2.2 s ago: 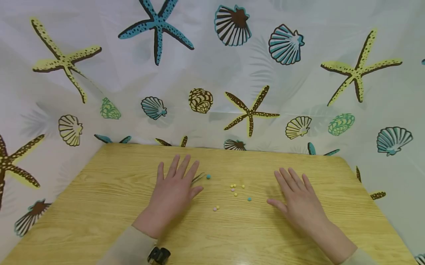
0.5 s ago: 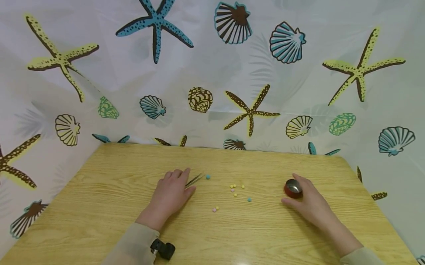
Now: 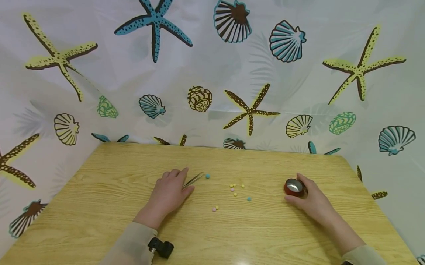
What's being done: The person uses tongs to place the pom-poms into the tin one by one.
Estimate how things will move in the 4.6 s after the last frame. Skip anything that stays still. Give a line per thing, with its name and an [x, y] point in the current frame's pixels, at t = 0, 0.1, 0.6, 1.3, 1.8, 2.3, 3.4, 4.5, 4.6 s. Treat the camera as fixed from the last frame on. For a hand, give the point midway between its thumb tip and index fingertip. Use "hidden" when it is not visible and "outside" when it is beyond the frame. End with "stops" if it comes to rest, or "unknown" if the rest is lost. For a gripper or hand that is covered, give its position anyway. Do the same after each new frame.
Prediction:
small red metal tin: [294, 188] [294, 188] [293, 188] [294, 187] [293, 188] [286, 186] [271, 190] stops
right hand: [272, 179] [273, 179] [272, 180] [272, 180] [270, 180] [264, 179] [251, 184] unknown

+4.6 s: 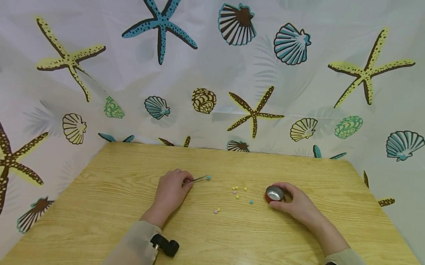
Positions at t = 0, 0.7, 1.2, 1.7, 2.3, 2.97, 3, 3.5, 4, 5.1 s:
metal tweezers: [197, 180] [200, 175] [215, 175] [238, 179] [256, 186] [258, 189] [258, 189] [257, 190] [238, 186] [204, 203]
blue pom-pom: [209, 178] [211, 172] [227, 173] [251, 178] [268, 186] [271, 189] [271, 189] [272, 196] [272, 196] hidden
left hand: [184, 178] [187, 173] [200, 173] [221, 176] [237, 182] [239, 184] [239, 184] [238, 185] [220, 183] [189, 199]

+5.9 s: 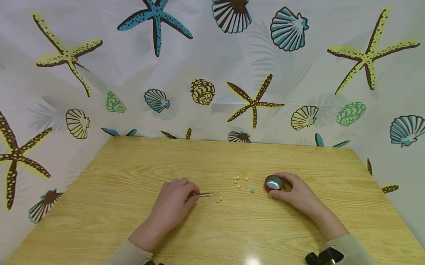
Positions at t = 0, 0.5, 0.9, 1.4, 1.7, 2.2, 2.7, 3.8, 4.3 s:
metal tweezers: [205, 194] [207, 196] [206, 195] [205, 192] [209, 187] [230, 177] [249, 175] [258, 178] [247, 177]
yellow pom-pom: [220, 198] [220, 198] [218, 195] [218, 192] [222, 186] [243, 177] [263, 174] hidden hidden
left hand: [190, 191] [191, 192] [190, 191] [190, 188] [194, 183] [212, 175] [231, 172] [238, 174] [228, 174]

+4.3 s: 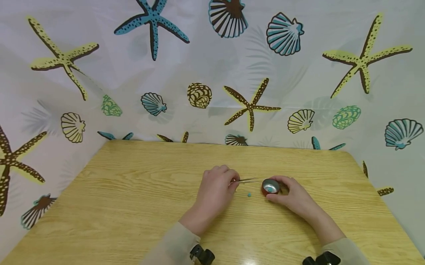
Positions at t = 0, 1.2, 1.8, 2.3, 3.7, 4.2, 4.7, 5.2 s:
metal tweezers: [244, 180] [202, 196] [201, 201] [200, 197] [202, 189] [208, 181] [226, 176] [245, 176]
pink pom-pom: [215, 205] [215, 205] [215, 205] [216, 199] [215, 189] [222, 181] [240, 177] [259, 177]
left hand: [225, 178] [187, 193] [185, 197] [185, 194] [186, 185] [192, 178] [208, 174] [225, 174]

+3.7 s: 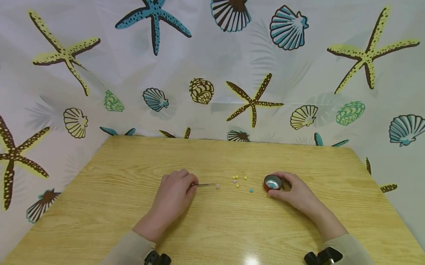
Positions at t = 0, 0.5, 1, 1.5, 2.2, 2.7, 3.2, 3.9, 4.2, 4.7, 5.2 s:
metal tweezers: [204, 185] [210, 177] [228, 173] [247, 173] [257, 178] [255, 180] [252, 178] [240, 185] [239, 186] stops
pink pom-pom: [217, 185] [224, 178] [242, 173] [261, 174] [271, 181] hidden hidden hidden hidden hidden hidden
left hand: [188, 181] [194, 174] [209, 170] [227, 170] [236, 174] [234, 174] [232, 173] [222, 179] [222, 181] stops

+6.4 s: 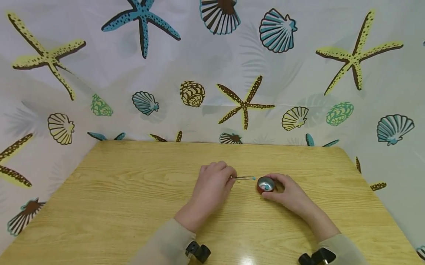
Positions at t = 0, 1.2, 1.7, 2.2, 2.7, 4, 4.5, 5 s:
metal tweezers: [242, 178] [250, 180] [249, 180] [241, 173] [226, 171] [215, 179] stops
blue pom-pom: [254, 178] [263, 182] hidden hidden hidden hidden hidden hidden
left hand: [223, 174] [230, 176] [229, 176] [223, 171] [209, 169] [199, 176] stops

